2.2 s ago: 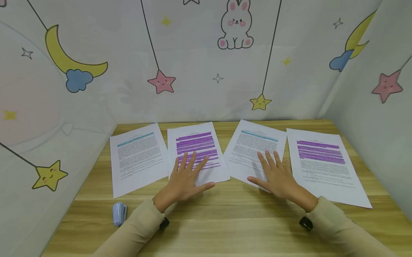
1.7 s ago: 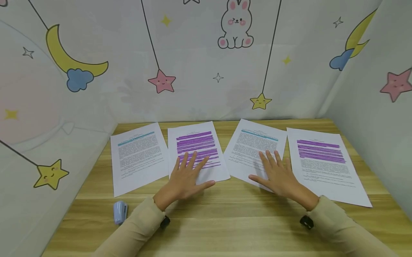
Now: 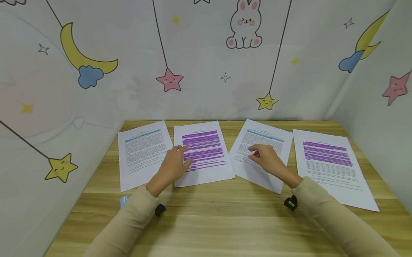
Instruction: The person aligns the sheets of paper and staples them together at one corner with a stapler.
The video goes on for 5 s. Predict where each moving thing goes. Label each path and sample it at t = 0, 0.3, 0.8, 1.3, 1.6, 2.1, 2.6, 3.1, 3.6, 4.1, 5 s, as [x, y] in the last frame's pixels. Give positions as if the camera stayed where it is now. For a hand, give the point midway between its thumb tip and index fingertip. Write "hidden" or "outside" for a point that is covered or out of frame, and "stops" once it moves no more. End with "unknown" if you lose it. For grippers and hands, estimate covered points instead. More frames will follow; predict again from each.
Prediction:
left hand: [187, 153] [181, 153] [174, 151] [170, 150] [169, 151] [169, 150] [168, 150] [169, 151] [171, 151] stops
right hand: [244, 152] [241, 149] [236, 146] [231, 144] [228, 143] [225, 141] [223, 141] stops

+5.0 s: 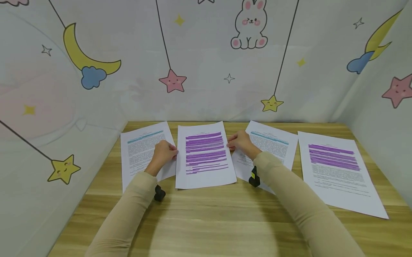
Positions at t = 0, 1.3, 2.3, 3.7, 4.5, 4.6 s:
paper sheet with purple highlighting: [205, 153] [212, 154] [218, 158] [233, 169] [237, 176] [237, 177]
left hand: [175, 151] [180, 150] [186, 154] [199, 161] [201, 168] [201, 169]
right hand: [224, 143] [232, 144] [241, 150] [257, 161] [261, 168] [261, 168]

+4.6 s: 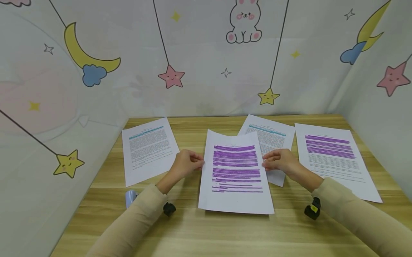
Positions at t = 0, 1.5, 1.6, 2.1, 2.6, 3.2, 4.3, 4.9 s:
paper sheet with purple highlighting: [235, 168] [236, 174] [235, 174] [236, 176] stops
left hand: [201, 162] [202, 166] [202, 167] [202, 169] [201, 171] [200, 172] [201, 166] [205, 154]
right hand: [258, 160] [257, 165] [257, 166] [257, 167] [258, 168] [259, 169] [264, 161] [276, 154]

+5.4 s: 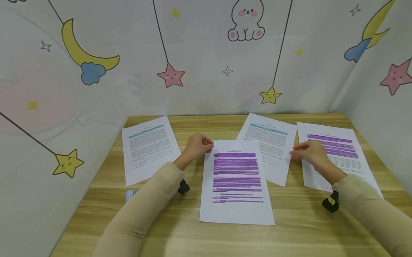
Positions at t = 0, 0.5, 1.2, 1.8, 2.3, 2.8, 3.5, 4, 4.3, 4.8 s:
paper sheet with blue highlighted line: [265, 146] [265, 146] [265, 146] [265, 146] [265, 146] [265, 147] [266, 147] [267, 144] [269, 141] [274, 134]
left hand: [210, 145] [218, 140] [226, 134] [231, 133] [232, 134] [232, 133] [234, 134] [237, 130] [239, 127] [244, 121]
right hand: [286, 150] [289, 149] [288, 148] [287, 148] [287, 148] [287, 147] [287, 146] [289, 141] [292, 140] [297, 135]

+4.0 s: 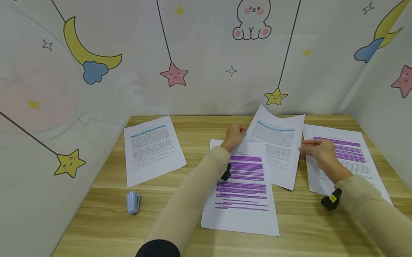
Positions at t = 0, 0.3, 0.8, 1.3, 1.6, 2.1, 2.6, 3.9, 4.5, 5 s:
paper sheet with blue highlighted line: [272, 146] [274, 143] [279, 137] [288, 128] [293, 120] [298, 106] [293, 107] [255, 149] [244, 169] [242, 174]
left hand: [241, 131] [243, 128] [248, 122] [255, 116] [258, 111] [260, 102] [257, 103] [222, 137] [211, 155] [210, 160]
right hand: [294, 144] [298, 142] [303, 137] [313, 130] [318, 124] [324, 115] [318, 115] [283, 149] [270, 167] [268, 170]

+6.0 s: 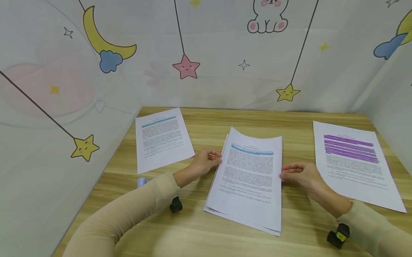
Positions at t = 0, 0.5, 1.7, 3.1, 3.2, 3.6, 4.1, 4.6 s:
left hand: [218, 159] [216, 161] [209, 153] [176, 136] [173, 137] [164, 136] [157, 138] [150, 140]
right hand: [275, 171] [274, 172] [267, 154] [224, 145] [223, 144] [215, 143] [211, 142] [205, 138]

